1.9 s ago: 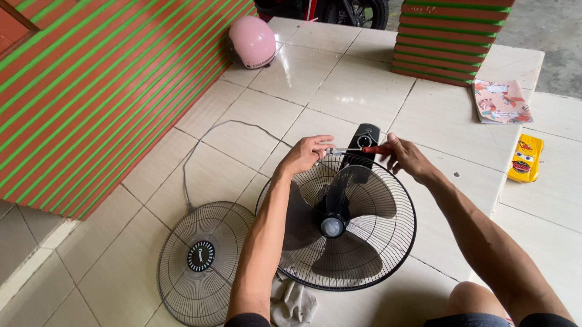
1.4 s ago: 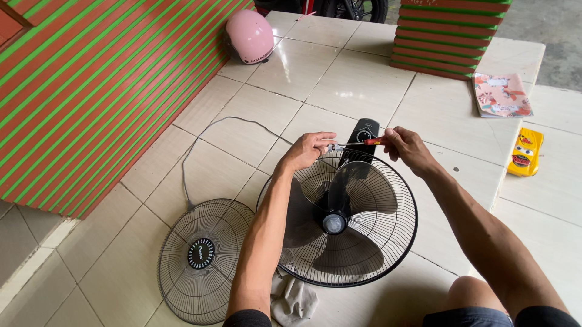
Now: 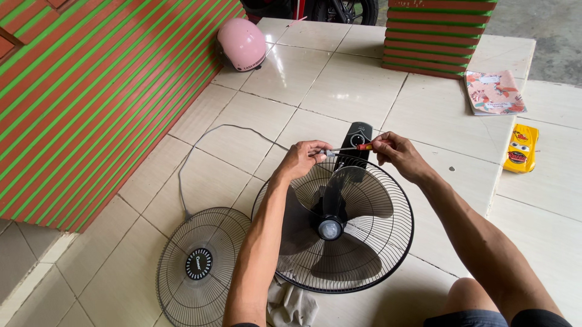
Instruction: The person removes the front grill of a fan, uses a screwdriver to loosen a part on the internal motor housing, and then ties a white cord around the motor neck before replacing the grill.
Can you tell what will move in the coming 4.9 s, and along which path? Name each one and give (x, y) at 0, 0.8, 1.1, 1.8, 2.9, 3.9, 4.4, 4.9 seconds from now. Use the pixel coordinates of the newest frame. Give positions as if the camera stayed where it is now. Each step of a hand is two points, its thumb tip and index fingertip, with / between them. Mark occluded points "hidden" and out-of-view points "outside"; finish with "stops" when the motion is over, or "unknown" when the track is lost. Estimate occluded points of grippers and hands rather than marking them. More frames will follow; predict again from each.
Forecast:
red-handled screwdriver: (358, 148) (360, 147) (358, 147) (358, 148) (355, 149) (399, 168) (389, 208) (380, 220)
left hand: (325, 158)/(332, 148) (325, 157)/(331, 148) (324, 158)/(331, 148) (324, 158)/(331, 149) (324, 158)/(327, 140) (295, 176)/(283, 162) (276, 258)/(272, 260) (290, 270)/(285, 272)
right hand: (377, 141)/(373, 147) (376, 139)/(374, 148) (374, 140)/(372, 144) (375, 150)/(371, 145) (379, 133)/(373, 144) (404, 173)/(408, 175) (409, 212)/(407, 213) (396, 243)/(397, 246)

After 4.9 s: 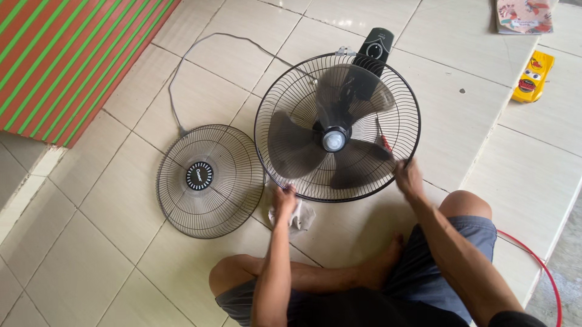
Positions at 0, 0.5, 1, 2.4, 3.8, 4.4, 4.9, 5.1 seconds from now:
black electric fan: (336, 131) (335, 131) (340, 136) (333, 127) (331, 119) stops
round wire front grill: (202, 177) (202, 177) (202, 177) (202, 177) (208, 167) (169, 166) (327, 145) (327, 147)
left hand: (292, 185)/(286, 188) (312, 194)/(305, 193) (267, 155)/(264, 158) (261, 99)/(257, 98) (166, 188)/(160, 198) (123, 183)/(138, 194) (254, 134)/(253, 142) (259, 138)/(259, 152)
right hand: (399, 163)/(399, 165) (363, 190)/(369, 191) (421, 121)/(424, 124) (385, 69)/(393, 73) (226, 149)/(242, 136) (218, 126)/(237, 122) (403, 128)/(420, 122) (399, 128)/(415, 125)

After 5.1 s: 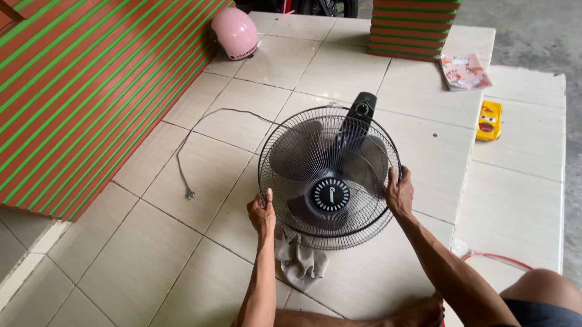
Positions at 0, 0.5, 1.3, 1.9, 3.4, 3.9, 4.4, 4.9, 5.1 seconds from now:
black electric fan: (329, 171) (329, 171) (332, 169) (335, 162) (337, 156) (337, 161) (335, 157) (328, 154) (326, 153)
round wire front grill: (331, 192) (333, 191) (337, 180) (338, 172) (341, 165) (340, 171) (338, 168) (328, 163) (325, 162)
left hand: (269, 189)/(268, 203) (271, 180)/(260, 187) (273, 176)/(262, 182) (265, 174)/(261, 170) (275, 183)/(265, 180) (314, 216)/(306, 220) (334, 221)/(322, 215) (330, 218)/(314, 209) (330, 219)/(311, 211)
right hand: (391, 170)/(404, 167) (382, 161)/(401, 151) (390, 173)/(403, 169) (392, 167)/(402, 169) (397, 161)/(406, 161) (395, 164)/(404, 164) (394, 164)/(403, 165) (391, 157)/(392, 163) (387, 155)/(387, 163)

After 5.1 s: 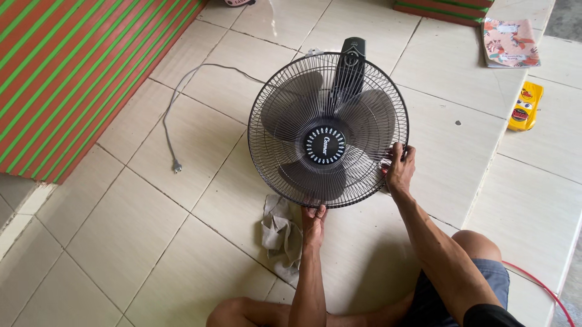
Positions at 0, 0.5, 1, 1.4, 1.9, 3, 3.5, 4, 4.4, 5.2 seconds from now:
black electric fan: (328, 131) (323, 128) (325, 131) (335, 142) (333, 141) (310, 146) (317, 143) stops
round wire front grill: (325, 144) (318, 139) (320, 143) (332, 157) (330, 157) (295, 161) (300, 159) (302, 162) stops
red-handled screwdriver: hidden hidden hidden (387, 181) (387, 181) hidden (417, 128) (390, 91) (384, 87) (385, 82)
left hand: (325, 207)/(307, 193) (315, 203)/(302, 191) (306, 207)/(298, 194) (265, 189)/(270, 185) (255, 173)/(261, 165) (231, 135)/(236, 142) (255, 96)/(244, 95) (331, 71)/(332, 69) (340, 73)/(343, 72) (338, 74)/(343, 74)
right hand: (400, 142)/(399, 149) (392, 152)/(390, 151) (391, 165)/(395, 164) (405, 137)/(409, 129) (400, 134)/(399, 129) (392, 165)/(388, 160) (417, 138)/(418, 138) (396, 103)/(393, 93) (391, 99)/(384, 89) (407, 75)/(395, 88)

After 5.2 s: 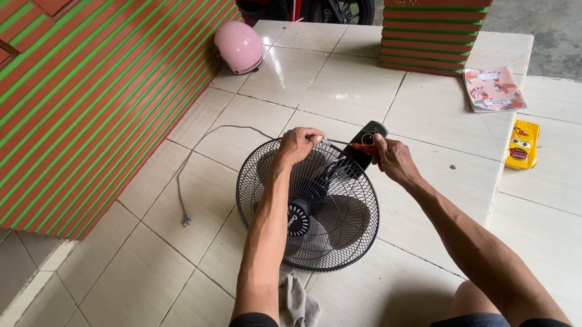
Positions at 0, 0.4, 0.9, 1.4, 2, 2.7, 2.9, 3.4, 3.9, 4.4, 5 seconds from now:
left hand: (319, 139)/(324, 138) (319, 138)/(323, 137) (319, 138)/(323, 137) (322, 140)/(324, 138) (315, 138)/(319, 127) stops
right hand: (375, 138)/(369, 148) (378, 141)/(372, 153) (370, 149)/(374, 147) (380, 139)/(373, 145) (375, 145)/(374, 153) (377, 139)/(371, 150) (372, 145)/(373, 145) (375, 137)/(371, 149) (371, 140)/(372, 146) (374, 139)/(372, 145) (376, 135)/(369, 152)

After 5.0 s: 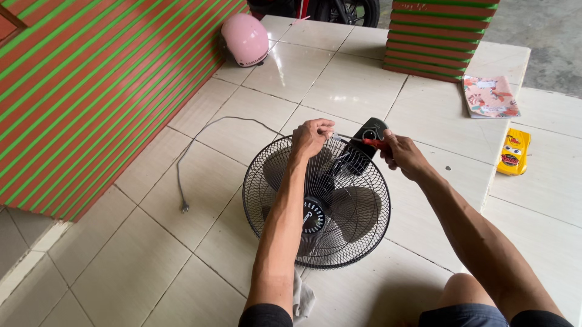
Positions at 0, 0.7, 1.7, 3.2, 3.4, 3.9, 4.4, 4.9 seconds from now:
black electric fan: (317, 200) (320, 201) (320, 203) (324, 205) (324, 196) (327, 196) (325, 200) (303, 181)
round wire front grill: (310, 216) (313, 216) (313, 221) (318, 222) (318, 215) (320, 214) (317, 217) (277, 192)
red-handled screwdriver: (365, 141) (364, 142) (364, 141) (362, 231) (362, 231) hidden hidden hidden
left hand: (328, 133)/(331, 125) (329, 135)/(332, 130) (330, 133)/(333, 128) (266, 230)/(266, 233) (266, 232)/(270, 241) (268, 246)/(273, 242) (267, 245)/(274, 239) (275, 227)/(267, 238)
right hand: (386, 132)/(378, 149) (385, 136)/(380, 148) (375, 146)/(377, 145) (383, 186)/(388, 187) (384, 188)/(392, 187) (388, 190)/(396, 195) (381, 197)/(389, 194) (352, 203)/(358, 205)

